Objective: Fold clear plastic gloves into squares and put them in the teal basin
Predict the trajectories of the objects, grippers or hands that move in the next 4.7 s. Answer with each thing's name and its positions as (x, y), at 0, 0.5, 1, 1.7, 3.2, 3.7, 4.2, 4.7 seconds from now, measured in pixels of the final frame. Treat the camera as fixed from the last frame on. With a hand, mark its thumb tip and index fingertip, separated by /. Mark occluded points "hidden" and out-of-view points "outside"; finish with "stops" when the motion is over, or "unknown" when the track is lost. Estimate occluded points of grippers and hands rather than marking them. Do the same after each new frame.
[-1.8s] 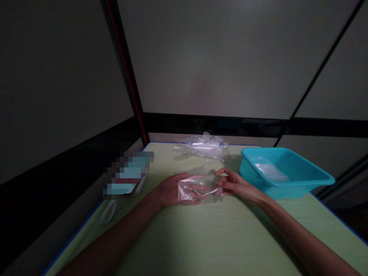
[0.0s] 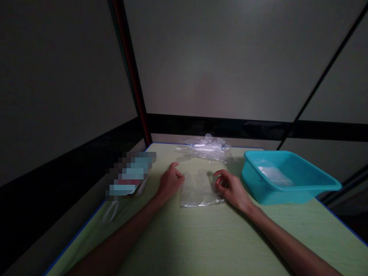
clear plastic glove: (202, 190) (202, 188) (202, 188) (201, 189) (204, 186) (207, 195) (200, 206) (200, 205)
left hand: (180, 177)/(180, 165) (181, 174)/(181, 162) (198, 190)/(203, 179) (198, 214)/(201, 188) (194, 207)/(202, 187) (191, 186)/(189, 196) (187, 183)/(183, 189) (199, 172)/(201, 171)
right hand: (218, 185)/(213, 177) (220, 185)/(216, 177) (207, 205)/(202, 184) (205, 222)/(203, 190) (223, 194)/(221, 197) (225, 181)/(228, 186) (217, 191)/(222, 194) (227, 191)/(228, 191)

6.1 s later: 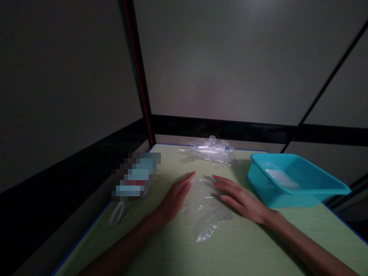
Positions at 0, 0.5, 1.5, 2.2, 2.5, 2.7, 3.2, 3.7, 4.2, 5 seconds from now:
clear plastic glove: (205, 209) (204, 205) (203, 201) (200, 190) (199, 189) (198, 189) (198, 189) (204, 187) (202, 186) (201, 183)
left hand: (192, 184)/(196, 175) (198, 188)/(212, 192) (199, 187)/(211, 194) (190, 174)/(203, 185) (185, 175)/(196, 183) (184, 175)/(194, 182) (183, 175)/(193, 182) (203, 184)/(201, 173) (209, 195)/(198, 178) (196, 188)/(195, 173)
right hand: (222, 200)/(213, 187) (237, 220)/(232, 219) (227, 205)/(217, 202) (216, 184)/(216, 183) (218, 185)/(215, 180) (218, 184)/(215, 180) (205, 191)/(204, 175) (204, 193)/(202, 177) (204, 194)/(203, 178) (210, 188)/(213, 173)

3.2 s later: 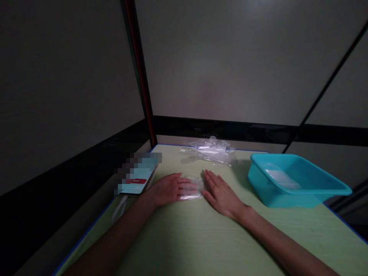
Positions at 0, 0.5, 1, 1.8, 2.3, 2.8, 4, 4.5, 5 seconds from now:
clear plastic glove: (198, 189) (204, 187) (202, 186) (201, 183) (206, 184) (206, 186) (201, 189) (202, 195) (202, 193)
left hand: (184, 175)/(194, 182) (203, 184)/(202, 173) (210, 195)/(199, 178) (196, 187)/(195, 173) (197, 194)/(203, 186) (197, 196)/(202, 189) (217, 232)/(224, 206) (200, 193)/(208, 188) (197, 191)/(202, 193)
right hand: (205, 191)/(204, 175) (204, 193)/(203, 177) (205, 194)/(204, 178) (210, 188)/(213, 174) (227, 179)/(220, 172) (226, 178)/(218, 171) (231, 209)/(221, 208) (222, 207)/(222, 207) (219, 206)/(215, 209)

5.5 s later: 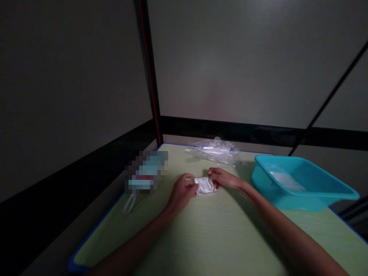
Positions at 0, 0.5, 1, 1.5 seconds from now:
left hand: (198, 184)/(195, 179) (196, 187)/(191, 175) (195, 185)/(192, 176) (191, 182)/(189, 174)
right hand: (210, 178)/(209, 179) (209, 176)/(208, 178) (206, 183)/(203, 174) (199, 196)/(199, 179)

